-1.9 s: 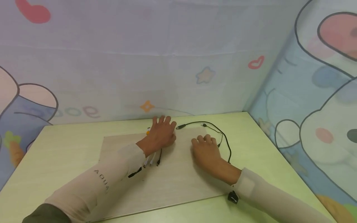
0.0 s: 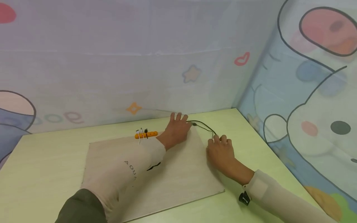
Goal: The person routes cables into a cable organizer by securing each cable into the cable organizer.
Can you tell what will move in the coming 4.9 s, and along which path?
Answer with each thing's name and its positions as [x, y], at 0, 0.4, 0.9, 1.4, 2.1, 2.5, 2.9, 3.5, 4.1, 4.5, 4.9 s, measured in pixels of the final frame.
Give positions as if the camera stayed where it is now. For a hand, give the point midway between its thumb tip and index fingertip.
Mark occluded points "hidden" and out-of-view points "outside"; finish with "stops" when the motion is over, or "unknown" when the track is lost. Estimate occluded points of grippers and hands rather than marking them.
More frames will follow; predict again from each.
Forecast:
thin short black cable: [207, 129] [207, 129] [207, 129] [207, 129] [207, 129] [207, 129] [207, 129] [208, 128] [208, 129] [208, 131] [201, 135]
right hand: [209, 147] [210, 147] [210, 144] [210, 145] [208, 145] [209, 146] [208, 145] [209, 143] [211, 142] [213, 141] [213, 146]

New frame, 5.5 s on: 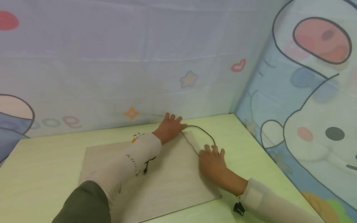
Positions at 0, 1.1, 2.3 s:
thin short black cable: [191, 145] [181, 150] [169, 150]
left hand: [180, 127] [171, 132] [160, 133]
right hand: [202, 156] [188, 163] [176, 166]

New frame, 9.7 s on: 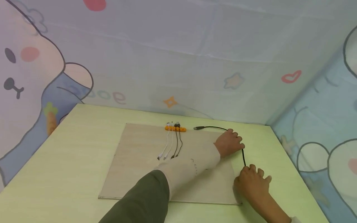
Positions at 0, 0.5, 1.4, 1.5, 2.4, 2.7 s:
thick black USB cable: [242, 146] [242, 144] [240, 137] [240, 137] [231, 138] [226, 139]
left hand: [232, 145] [230, 141] [232, 135] [232, 135] [224, 132] [220, 131]

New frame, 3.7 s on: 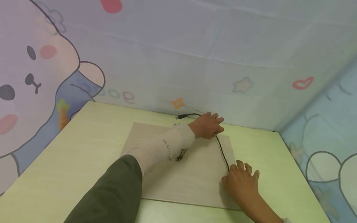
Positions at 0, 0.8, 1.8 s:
thick black USB cable: [216, 136] [203, 134] [192, 133]
left hand: [211, 130] [198, 128] [186, 126]
right hand: [226, 171] [212, 167] [198, 163]

